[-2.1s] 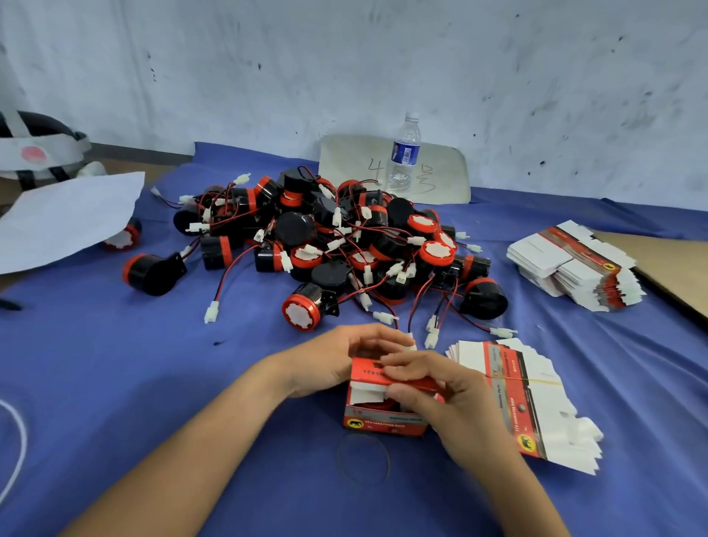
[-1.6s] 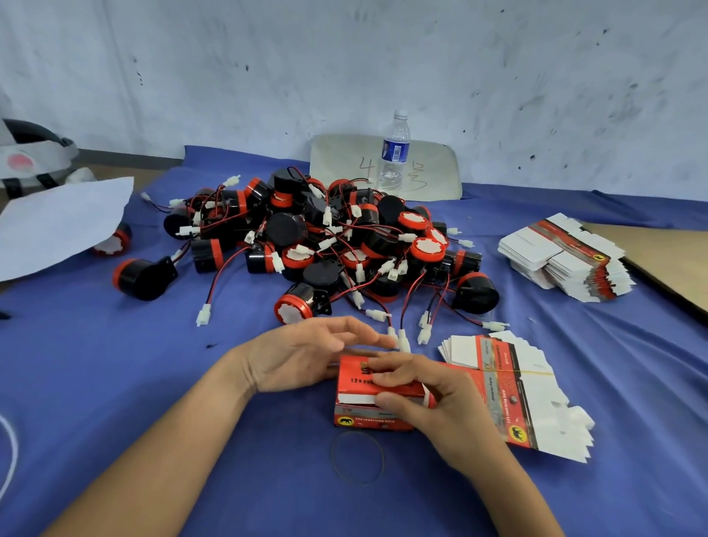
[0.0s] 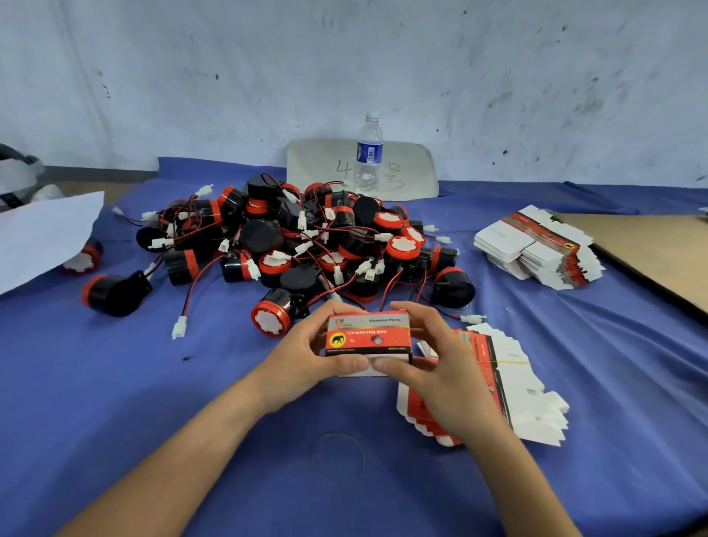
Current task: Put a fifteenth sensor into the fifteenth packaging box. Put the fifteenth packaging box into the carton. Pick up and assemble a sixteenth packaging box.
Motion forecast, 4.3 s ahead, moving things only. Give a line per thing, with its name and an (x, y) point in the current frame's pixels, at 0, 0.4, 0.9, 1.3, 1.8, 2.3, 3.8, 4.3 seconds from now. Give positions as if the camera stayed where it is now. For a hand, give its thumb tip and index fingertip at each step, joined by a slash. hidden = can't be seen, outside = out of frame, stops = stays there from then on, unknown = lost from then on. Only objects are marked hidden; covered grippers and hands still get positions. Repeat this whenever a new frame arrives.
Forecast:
red and white packaging box: (368, 341) (377, 342) outside hidden hidden hidden hidden hidden
red and white packaging box: (492, 387) (492, 387) (492, 387) (492, 387) (492, 387) (492, 387) (473, 384) (466, 377)
left hand: (369, 357)/(370, 315) (365, 346)/(362, 305) (353, 329)/(355, 299) unknown
right hand: (372, 358)/(386, 313) (379, 348)/(396, 322) outside unknown

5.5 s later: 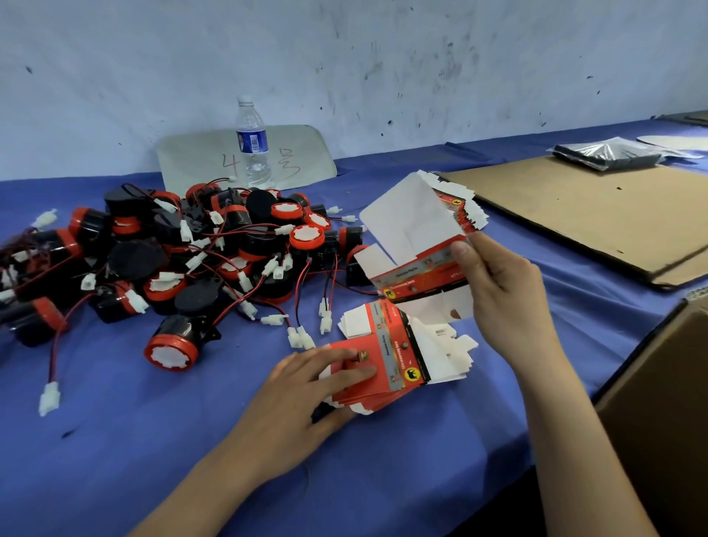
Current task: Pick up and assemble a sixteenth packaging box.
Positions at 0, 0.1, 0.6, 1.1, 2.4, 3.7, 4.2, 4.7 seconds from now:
red and white packaging box: (423, 260) (425, 257) (427, 278) (470, 321) (332, 321) (289, 341) (298, 351) (280, 343)
left hand: (358, 405)/(376, 362) (356, 407)/(374, 363) (361, 406)/(377, 367) (359, 407)/(377, 367) (263, 322)/(250, 270) (257, 338)/(263, 303) (264, 352)/(275, 325) (249, 336)/(237, 281)
right hand: (456, 243)/(463, 279) (459, 240)/(464, 275) (465, 244)/(457, 276) (494, 258)/(485, 270) (360, 276)/(334, 292) (287, 341)/(289, 305) (298, 338)/(303, 304) (280, 363)/(280, 326)

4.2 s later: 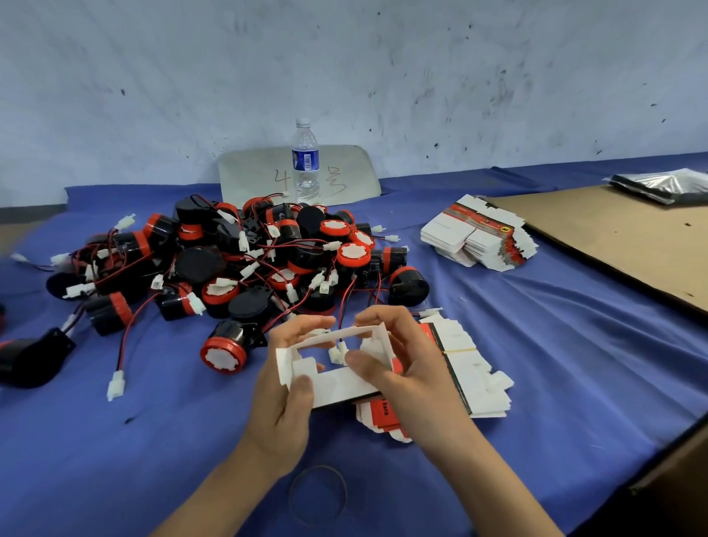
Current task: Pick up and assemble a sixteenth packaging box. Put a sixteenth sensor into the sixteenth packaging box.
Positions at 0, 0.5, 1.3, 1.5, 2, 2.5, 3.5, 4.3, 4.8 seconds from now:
red and white packaging box: (337, 365) (321, 356) (338, 423) (337, 427) (339, 426) (357, 386) (334, 394) (334, 371) (340, 371)
black and red wired sensor: (228, 347) (228, 347) (228, 347) (228, 347) (228, 347) (228, 347) (336, 349) (395, 309) (357, 373)
left hand: (313, 364)/(324, 339) (302, 348)/(295, 294) (318, 356)/(327, 347) (320, 354)/(335, 348) (322, 356)/(345, 341) (254, 311)/(249, 286) (369, 399)/(316, 289) (304, 342)/(331, 357) (317, 352)/(337, 374)
right hand: (348, 354)/(356, 322) (332, 378)/(332, 342) (353, 376)/(339, 353) (346, 381)/(339, 373) (359, 377)/(356, 370) (370, 342)/(361, 320) (316, 377)/(333, 329) (424, 306)/(416, 296) (362, 342)/(376, 351)

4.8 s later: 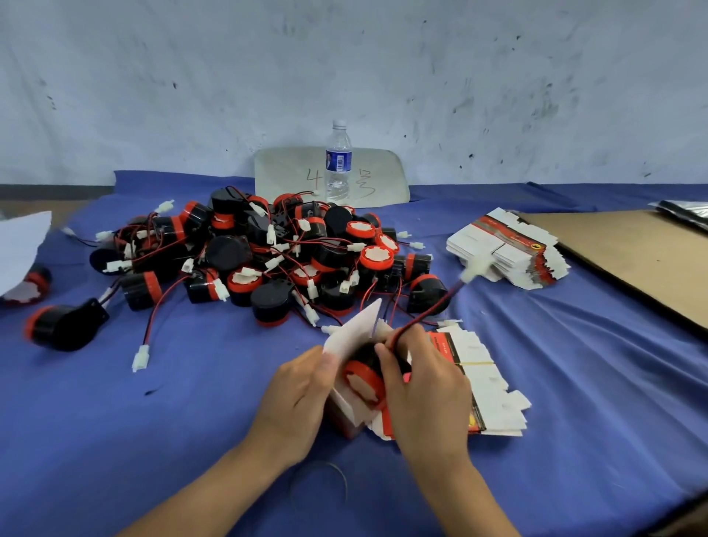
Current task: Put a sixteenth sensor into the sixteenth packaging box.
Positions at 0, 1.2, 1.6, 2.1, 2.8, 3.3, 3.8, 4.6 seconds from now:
red and white packaging box: (352, 371) (351, 382) (365, 388) (381, 381) (378, 368) (375, 359) (362, 350) (383, 373)
black and red wired sensor: (368, 374) (365, 374) (366, 402) (372, 391) (375, 376) (379, 374) hidden hidden
left hand: (331, 349)/(348, 374) (358, 363)/(365, 350) (384, 419)/(374, 334) (388, 418)/(357, 320) (391, 402)/(343, 305) (390, 406)/(356, 322) (356, 370)/(362, 329) (392, 409)/(399, 375)
right hand: (376, 344)/(390, 355) (367, 361)/(354, 348) (392, 327)/(431, 292) (413, 324)/(426, 295) (410, 348)/(408, 357) (376, 367)/(382, 390) (378, 355)/(377, 360) (387, 348)/(377, 344)

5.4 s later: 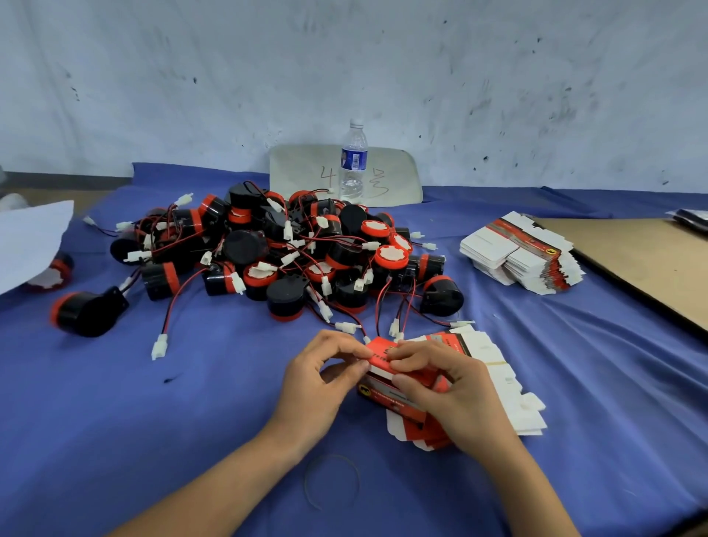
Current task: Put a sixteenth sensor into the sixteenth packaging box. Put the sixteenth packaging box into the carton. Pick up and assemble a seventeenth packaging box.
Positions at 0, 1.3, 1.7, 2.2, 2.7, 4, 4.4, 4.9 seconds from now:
red and white packaging box: (396, 380) (408, 380) (413, 380) (408, 374) (445, 322) hidden hidden hidden
red and white packaging box: (500, 393) (500, 393) (500, 393) (500, 393) (500, 393) (458, 390) (453, 378) (449, 371)
left hand: (364, 363)/(371, 359) (381, 375)/(385, 369) (376, 380)/(384, 377) (400, 405)/(403, 345) (389, 370)/(363, 314) (384, 381)/(397, 349) (413, 423)/(414, 345) (394, 381)/(401, 346)
right hand: (393, 380)/(393, 372) (407, 397)/(410, 387) (426, 399)/(406, 380) (420, 362)/(408, 347) (451, 336)/(468, 299) (474, 416)/(466, 367) (466, 406)/(458, 364) (453, 398)/(454, 357)

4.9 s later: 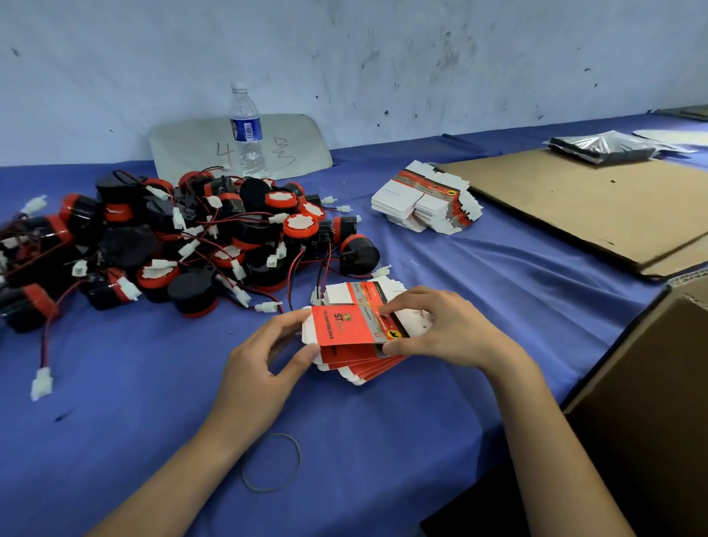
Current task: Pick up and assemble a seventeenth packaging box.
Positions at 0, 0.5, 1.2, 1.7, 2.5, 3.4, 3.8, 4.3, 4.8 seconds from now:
red and white packaging box: (363, 324) (347, 322) (343, 305) (358, 258) (392, 254) (325, 296) (249, 326) (335, 304) (293, 337)
left hand: (317, 348)/(317, 313) (304, 340)/(304, 313) (303, 334)/(301, 294) (350, 385)/(361, 355) (360, 387)/(373, 345) (320, 364)/(329, 352) (284, 322)/(130, 265) (255, 316)/(266, 270) (321, 363)/(277, 297)
right hand: (378, 348)/(375, 310) (358, 356)/(354, 294) (378, 304)/(366, 297) (404, 266)/(392, 270) (447, 241)/(434, 253) (317, 304)/(355, 251) (292, 330)/(299, 372) (369, 282)/(358, 264) (325, 338)/(303, 272)

